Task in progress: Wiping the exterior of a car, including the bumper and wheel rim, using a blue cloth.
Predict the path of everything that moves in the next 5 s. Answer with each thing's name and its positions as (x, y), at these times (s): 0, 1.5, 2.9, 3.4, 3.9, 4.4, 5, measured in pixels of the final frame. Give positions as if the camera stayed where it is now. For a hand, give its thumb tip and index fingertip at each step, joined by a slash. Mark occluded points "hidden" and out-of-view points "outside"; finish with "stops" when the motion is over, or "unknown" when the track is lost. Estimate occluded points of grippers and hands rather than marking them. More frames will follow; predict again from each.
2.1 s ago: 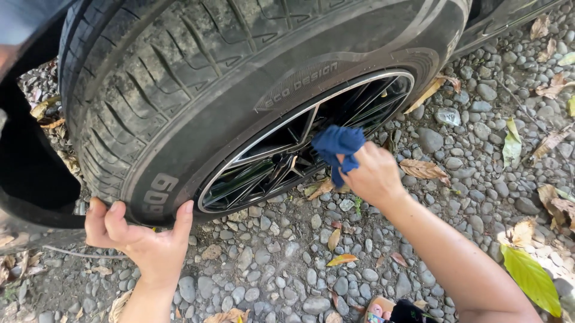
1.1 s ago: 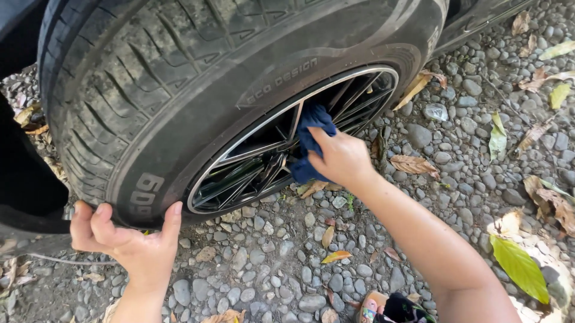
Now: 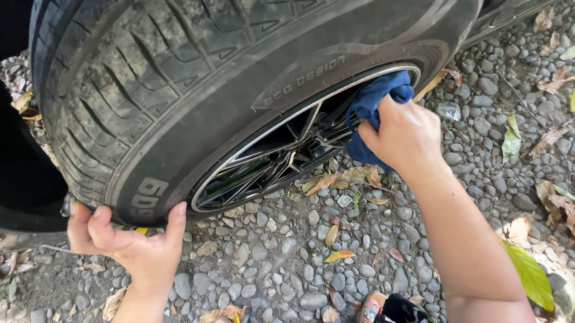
blue cloth: (375, 103) (388, 118) (393, 118) (368, 151) (383, 126) (376, 101) (369, 108)
right hand: (365, 121)/(386, 119) (388, 125)/(399, 104) (388, 118)/(403, 98) (371, 130)/(390, 89) (371, 143)/(380, 118) (368, 121)/(383, 111) (358, 127)/(373, 119)

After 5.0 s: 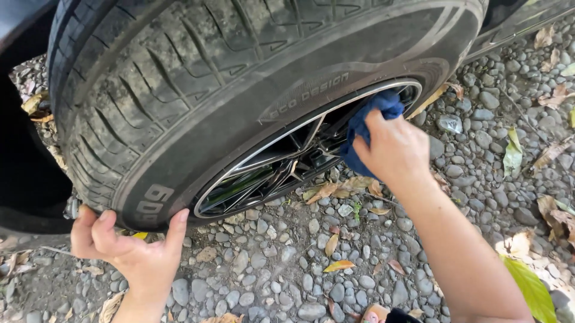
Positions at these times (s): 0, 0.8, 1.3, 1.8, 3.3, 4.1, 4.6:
blue cloth: (368, 121) (316, 179) (318, 157) (286, 177) (218, 229) (212, 236) (206, 250)
left hand: (183, 210)/(115, 215) (183, 209)/(110, 214) (183, 210)/(112, 214) (184, 210)/(115, 216) (184, 208)/(118, 212) (183, 207)/(119, 209) (171, 225)/(121, 209)
right hand: (357, 139)/(372, 131) (325, 185)/(322, 165) (313, 173)/(317, 155) (286, 185)/(298, 160) (224, 237)/(232, 218) (198, 258)/(206, 218) (192, 262)/(195, 216)

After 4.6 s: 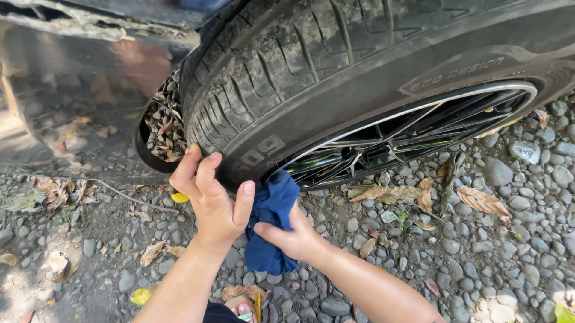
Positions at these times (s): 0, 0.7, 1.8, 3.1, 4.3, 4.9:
blue cloth: (270, 216) (290, 191) (279, 217) (286, 203) (270, 223) (299, 186)
right hand: (256, 224)/(265, 182) (281, 203)/(289, 184) (272, 208)/(275, 176) (269, 205)/(267, 186) (253, 232)/(257, 205) (291, 203)/(301, 195)

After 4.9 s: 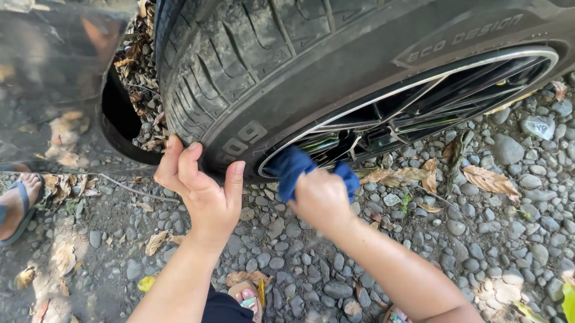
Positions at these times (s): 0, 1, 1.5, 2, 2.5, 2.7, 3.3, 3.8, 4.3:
blue cloth: (296, 170) (294, 177) (321, 158) (355, 149) (360, 143) (362, 147) (358, 141) (365, 140) (304, 174)
right hand: (289, 188)/(299, 179) (290, 185)/(305, 169) (323, 160)/(340, 151) (348, 155)/(359, 151) (356, 152)/(365, 146) (347, 157)/(365, 155) (346, 150)/(354, 154) (364, 140)/(359, 143) (300, 182)/(299, 179)

